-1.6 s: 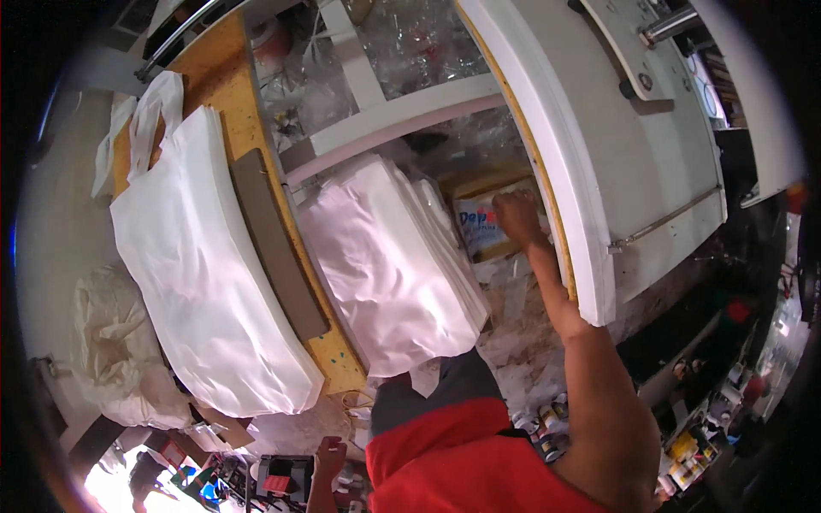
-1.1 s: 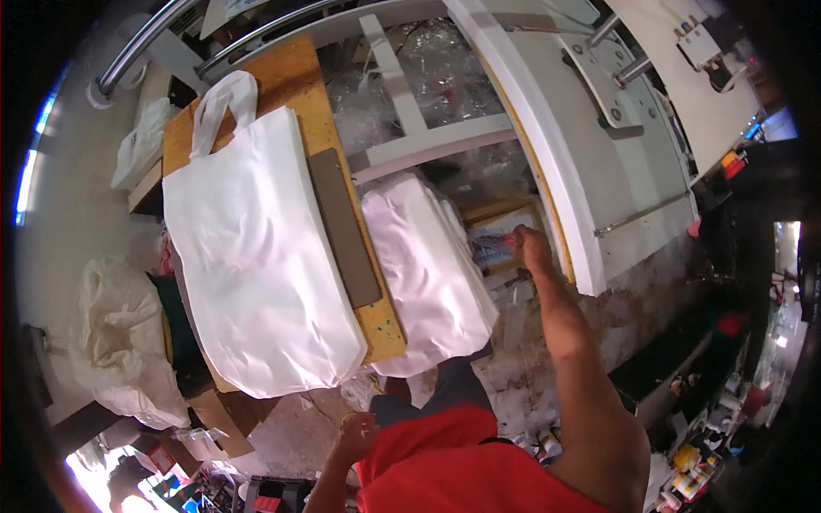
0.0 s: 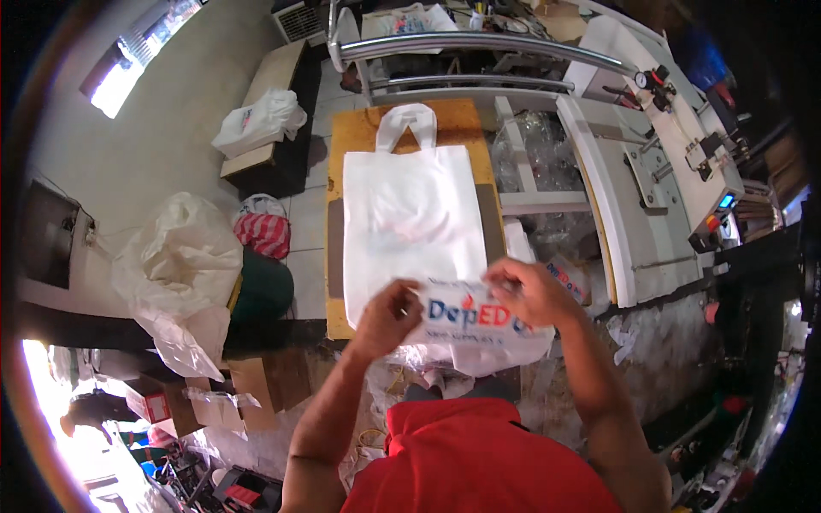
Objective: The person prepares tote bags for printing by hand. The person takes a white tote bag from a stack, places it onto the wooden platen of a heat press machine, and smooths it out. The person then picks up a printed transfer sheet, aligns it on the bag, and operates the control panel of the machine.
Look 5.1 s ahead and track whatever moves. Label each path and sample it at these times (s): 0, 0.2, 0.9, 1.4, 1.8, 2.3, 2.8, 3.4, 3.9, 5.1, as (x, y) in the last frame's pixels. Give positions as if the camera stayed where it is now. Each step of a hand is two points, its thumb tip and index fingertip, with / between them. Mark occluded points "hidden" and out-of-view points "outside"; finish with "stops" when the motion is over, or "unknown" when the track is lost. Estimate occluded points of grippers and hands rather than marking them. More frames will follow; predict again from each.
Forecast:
DepED printed transfer sheet: (471, 314) (426, 248) (410, 229) (411, 229) (411, 229) (412, 227) (411, 232) (411, 232) (411, 232) hidden
heat press head with control panel: (657, 190) (657, 190) (657, 190) (657, 190) (657, 190) (657, 190) (657, 190) (662, 183) (658, 181) (468, 184)
left hand: (419, 302)/(419, 287) (372, 242)/(368, 228) (368, 258)/(364, 240) (369, 259)/(364, 245) (369, 258)/(365, 244) (368, 257)/(363, 242) (346, 254)/(341, 239) (342, 253)/(340, 241) (347, 251)/(346, 242) (302, 269)/(306, 263)
right hand: (494, 290)/(489, 276) (478, 233)/(481, 214) (454, 246)/(455, 229) (454, 245)/(459, 225) (455, 245)/(459, 225) (455, 244)/(460, 224) (607, 235)/(615, 225) (688, 239)/(698, 234) (686, 233)/(693, 236) (467, 281)/(473, 267)

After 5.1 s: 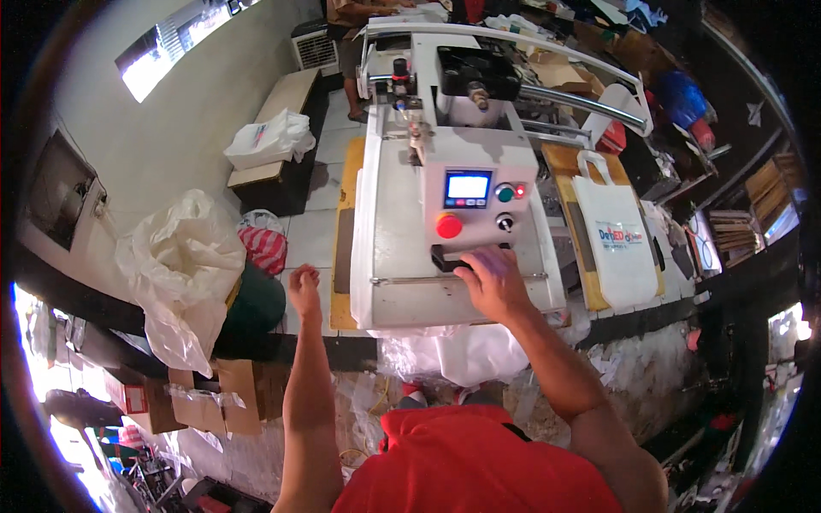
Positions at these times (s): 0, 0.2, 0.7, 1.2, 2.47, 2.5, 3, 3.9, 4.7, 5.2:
heat press head with control panel: (459, 199) (449, 197) (379, 198) stops
white tote bag: (462, 349) (462, 349) (491, 330) (498, 326) (613, 241) (615, 242) (611, 241) stops
DepED printed transfer sheet: (542, 301) (542, 301) (542, 301) (542, 301) (542, 301) (542, 301) (542, 301) (542, 301) (557, 317) (634, 270)
left hand: (306, 270)/(309, 265) (308, 330)/(309, 326) (411, 473)/(405, 473) (432, 434)/(421, 430) (580, 259)/(573, 241) (581, 258)/(574, 240) (578, 274)/(569, 264) (535, 370)/(530, 367) (539, 389)/(534, 374) (594, 267)/(587, 267)
right hand: (458, 270)/(463, 257) (461, 272)/(454, 255) (510, 318)/(524, 309) (531, 321)/(530, 317) (632, 251)/(630, 242) (633, 250)/(632, 241) (634, 270)/(638, 262) (576, 330)/(578, 320) (557, 344)/(558, 341) (665, 260)/(665, 247)

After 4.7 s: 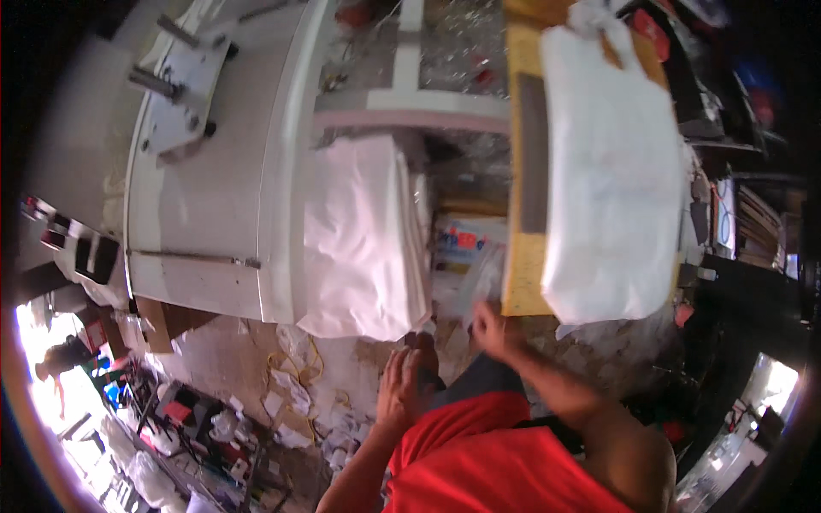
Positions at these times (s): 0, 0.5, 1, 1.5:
DepED printed transfer sheet: (480, 282) (665, 287) (673, 198) (663, 194)
left hand: (424, 378)/(422, 357) (558, 237)/(545, 227) (565, 166)/(551, 137) (564, 193)/(567, 165)
right hand: (484, 311)/(485, 306) (702, 278)/(712, 248) (651, 208)/(663, 194) (639, 205)/(652, 188)

